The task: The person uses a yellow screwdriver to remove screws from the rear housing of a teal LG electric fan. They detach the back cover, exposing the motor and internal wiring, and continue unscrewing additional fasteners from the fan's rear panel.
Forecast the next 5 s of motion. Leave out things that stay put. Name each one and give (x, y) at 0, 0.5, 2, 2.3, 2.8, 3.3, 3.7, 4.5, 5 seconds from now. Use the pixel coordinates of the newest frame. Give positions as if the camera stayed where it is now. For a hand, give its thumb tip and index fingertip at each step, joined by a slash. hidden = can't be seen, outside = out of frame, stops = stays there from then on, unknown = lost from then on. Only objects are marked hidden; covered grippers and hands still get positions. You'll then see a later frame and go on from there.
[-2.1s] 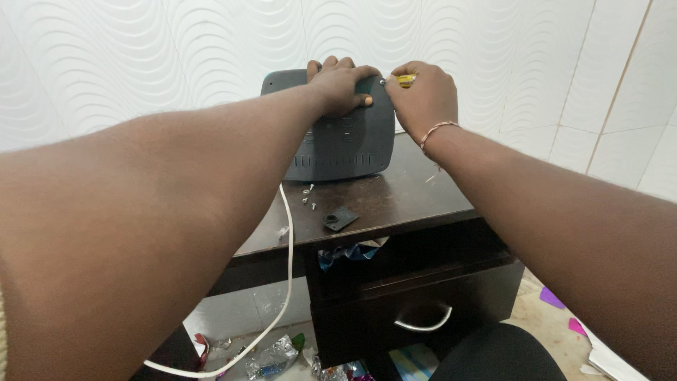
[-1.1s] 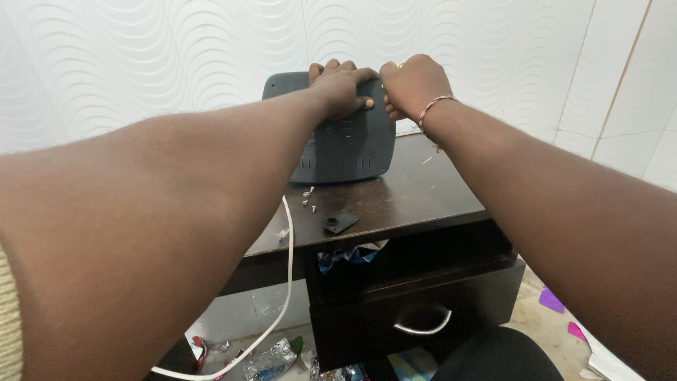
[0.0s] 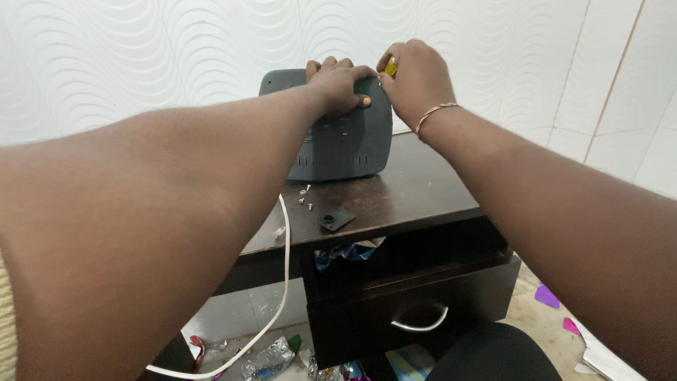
yellow screwdriver: (390, 68) (390, 66) (390, 63) (396, 73) (396, 54) (385, 57) (396, 62) (398, 62) (390, 72)
right hand: (382, 75)/(386, 75) (383, 68)/(392, 68) (386, 73)/(386, 55) (402, 77)/(398, 59) (389, 60)/(384, 44) (380, 63)/(372, 39) (397, 58)/(392, 46) (380, 76)/(391, 80) (378, 81)/(388, 69)

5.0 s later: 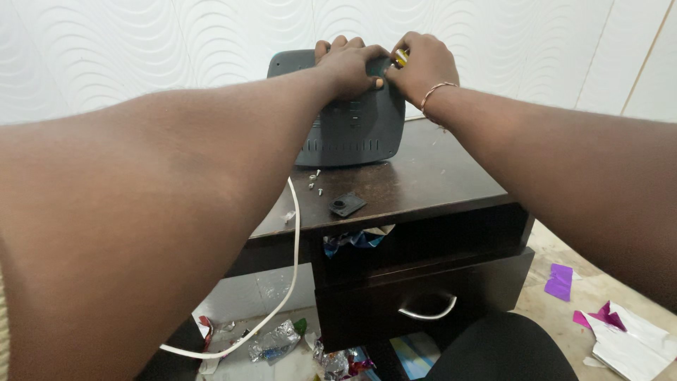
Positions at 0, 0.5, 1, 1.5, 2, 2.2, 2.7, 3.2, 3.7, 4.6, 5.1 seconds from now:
yellow screwdriver: (401, 59) (397, 56) (400, 51) (373, 135) (344, 165) (348, 166) (350, 162) (352, 154) (355, 142) (351, 139) (310, 144)
left hand: (382, 86)/(388, 57) (382, 87)/(385, 58) (382, 87)/(387, 56) (381, 84)/(389, 56) (381, 83)/(389, 56) (377, 86)/(389, 54) (349, 93)/(376, 47) (274, 112)/(271, 81) (276, 149)/(267, 135) (298, 158)/(278, 133) (303, 161)/(281, 127)
right hand: (388, 69)/(399, 56) (393, 72)/(391, 66) (394, 59)/(402, 54) (355, 142)/(361, 141) (330, 179)/(328, 173) (334, 175)/(333, 170) (335, 169)/(340, 165) (333, 157)/(344, 155) (334, 143)/(344, 141) (338, 131)/(345, 127) (304, 154)/(302, 139)

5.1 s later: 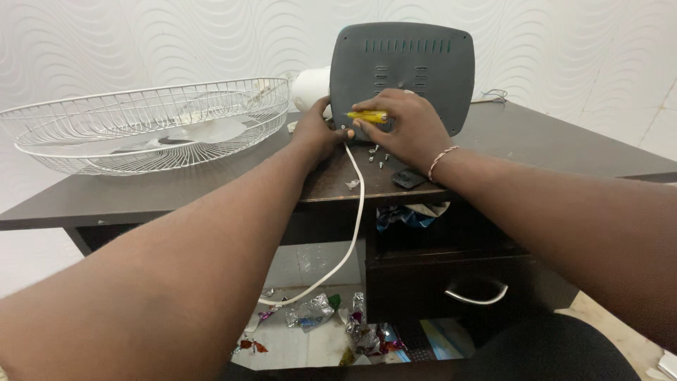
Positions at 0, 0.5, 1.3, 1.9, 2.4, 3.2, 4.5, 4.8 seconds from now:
yellow screwdriver: (365, 116) (365, 119) (369, 115) (364, 108) (363, 111) (356, 115) (351, 113) (349, 119)
left hand: (352, 136)/(332, 99) (356, 136)/(333, 96) (354, 134)/(337, 93) (355, 136)/(339, 100) (355, 137)/(344, 104) stops
right hand: (358, 126)/(357, 111) (353, 134)/(358, 121) (356, 126)/(364, 117) (350, 120)/(363, 102) (347, 122)/(367, 106) (351, 127)/(353, 108) (349, 123)/(334, 102) (339, 131)/(334, 113)

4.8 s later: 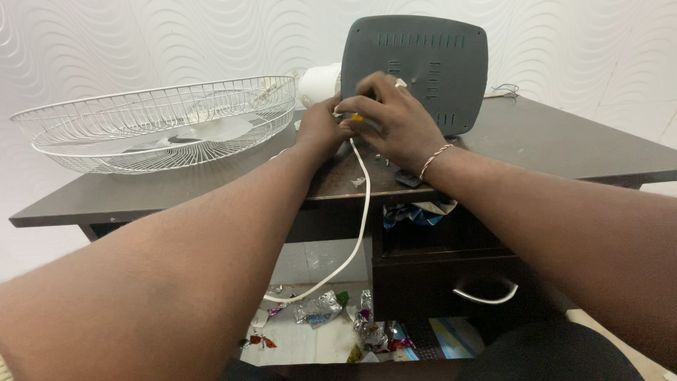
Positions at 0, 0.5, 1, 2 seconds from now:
right hand: (345, 128)/(341, 110) (347, 126)/(337, 100) (351, 127)/(333, 93) (359, 118)/(354, 91)

